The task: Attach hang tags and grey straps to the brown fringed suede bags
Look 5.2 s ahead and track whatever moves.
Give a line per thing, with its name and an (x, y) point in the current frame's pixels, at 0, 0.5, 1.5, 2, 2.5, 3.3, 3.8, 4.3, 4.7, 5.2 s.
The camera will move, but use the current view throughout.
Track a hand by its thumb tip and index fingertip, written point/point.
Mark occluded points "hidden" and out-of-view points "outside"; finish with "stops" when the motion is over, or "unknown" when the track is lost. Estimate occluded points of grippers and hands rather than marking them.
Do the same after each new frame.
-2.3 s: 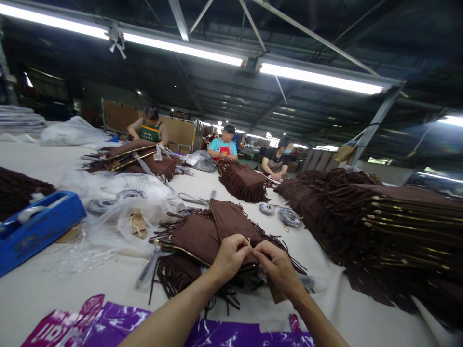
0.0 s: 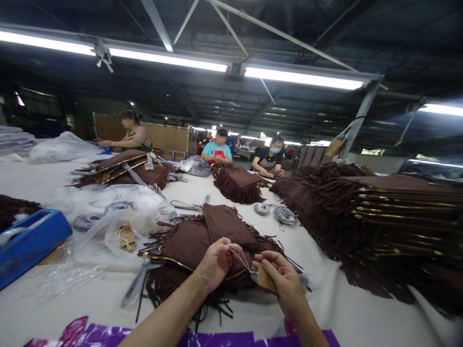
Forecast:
brown cardboard hang tag: (265, 280) (257, 279) (245, 252) (239, 232) (240, 265) stops
brown fringed suede bag: (190, 248) (190, 248) (190, 248) (203, 250) (210, 263) (195, 247) stops
left hand: (232, 249)/(228, 249) (260, 281)/(269, 268) (241, 253)/(237, 245) (230, 241)/(230, 234) (112, 267)/(128, 263) outside outside (22, 325)/(31, 323) (13, 326)/(44, 306) (43, 273)/(57, 267)
right hand: (263, 259)/(263, 257) (258, 263)/(266, 247) (261, 262)/(252, 251) (254, 277)/(252, 259) (250, 268)/(245, 258) (86, 290)/(81, 298) (38, 275)/(33, 284) (18, 264)/(27, 268) (99, 211)/(113, 212) (194, 245)/(197, 239)

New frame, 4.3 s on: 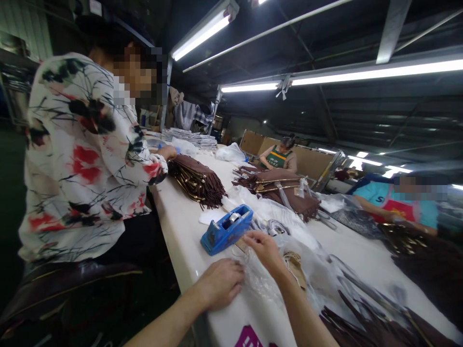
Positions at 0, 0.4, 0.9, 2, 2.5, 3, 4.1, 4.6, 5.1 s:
left hand: (243, 289)/(245, 291) (239, 284)/(250, 284) (271, 267)/(269, 263) unknown
right hand: (244, 237)/(246, 243) (344, 251)/(339, 253) unknown

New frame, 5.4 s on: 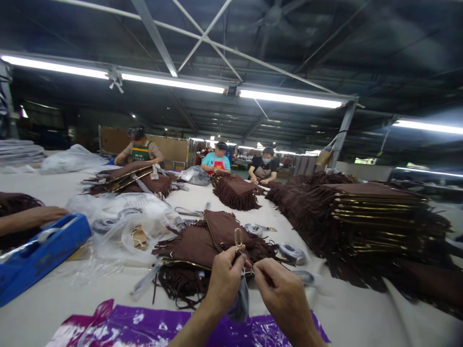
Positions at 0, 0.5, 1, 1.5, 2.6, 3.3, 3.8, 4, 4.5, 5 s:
brown fringed suede bag: (199, 248) (199, 248) (199, 248) (208, 243) (204, 242) (210, 241) (212, 242) (211, 245) stops
coiled grey strap with gold clasp: (239, 301) (254, 324) (260, 327) (240, 306) stops
left hand: (245, 255)/(250, 260) (265, 279)/(274, 287) (290, 274)/(298, 265) (230, 268)/(234, 266) (229, 261)/(233, 266) (235, 260)/(237, 265) (236, 262)/(237, 265) (233, 258)/(236, 262) (231, 257)/(238, 258) (232, 259)/(243, 262)
right hand: (257, 268)/(257, 283) (264, 280)/(263, 293) (280, 286)/(272, 285) (280, 280)/(276, 281) (241, 269)/(242, 278) (248, 260)/(245, 264) (247, 264)/(246, 270) (248, 267)/(248, 274) (247, 267)/(246, 274) (245, 266)/(244, 273)

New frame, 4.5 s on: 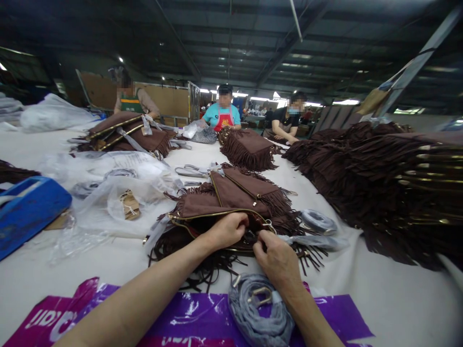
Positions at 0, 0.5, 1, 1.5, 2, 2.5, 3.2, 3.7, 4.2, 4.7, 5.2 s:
brown fringed suede bag: (215, 214) (214, 216) (215, 214) (211, 214) (209, 216) (209, 216) (209, 216) (209, 216) (209, 216) (212, 217) (219, 228)
coiled grey strap with gold clasp: (260, 307) (260, 307) (260, 307) (260, 307) (260, 307) (260, 307) (260, 307) (260, 307) (260, 307) (246, 307) (219, 279)
left hand: (241, 228)/(250, 230) (242, 230)/(256, 234) (242, 234)/(248, 238) (239, 236)/(244, 239) (263, 261)/(262, 259) (261, 254)/(259, 252) (254, 247)/(256, 246) (251, 248)/(253, 253) (250, 251)/(251, 257) (227, 245)/(239, 231) (205, 213)/(207, 218)
right hand: (261, 241)/(259, 248) (259, 240)/(257, 247) (257, 238)/(253, 245) (264, 241)/(259, 235) (276, 239)/(268, 238) (287, 236)/(282, 236) (266, 244)/(263, 245) (258, 246)/(255, 247) (260, 250)/(256, 257) (254, 345)/(247, 306) (238, 305)/(228, 298)

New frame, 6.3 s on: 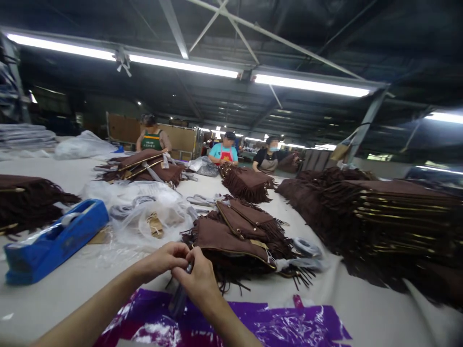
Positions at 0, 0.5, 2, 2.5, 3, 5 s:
brown fringed suede bag: (228, 243) (226, 241) hidden (150, 169) stops
brown fringed suede bag: (242, 222) (242, 222) (242, 222) (245, 223) (263, 200) (220, 242)
left hand: (186, 266)/(188, 262) (200, 277)/(199, 267) unknown
right hand: (179, 271)/(185, 264) (199, 285)/(186, 260) unknown

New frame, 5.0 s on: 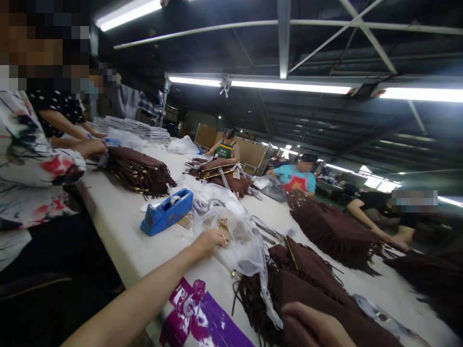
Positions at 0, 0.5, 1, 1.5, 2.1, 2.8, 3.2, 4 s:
brown fringed suede bag: (318, 301) (318, 301) (318, 301) (318, 301) (318, 301) (318, 301) (318, 301) outside
brown cardboard hang tag: (224, 234) (222, 240) (221, 237) (228, 230) (209, 260) (297, 284) outside outside
brown cardboard hang tag: hidden hidden hidden (221, 237) (205, 262) (225, 241) (229, 242) (237, 243)
left hand: (219, 245)/(223, 251) (214, 244)/(220, 249) (214, 244)/(221, 248) (213, 245)/(219, 249) (227, 251)/(229, 250) (225, 225)/(226, 227) (239, 234)/(244, 237) (286, 314)/(277, 319)

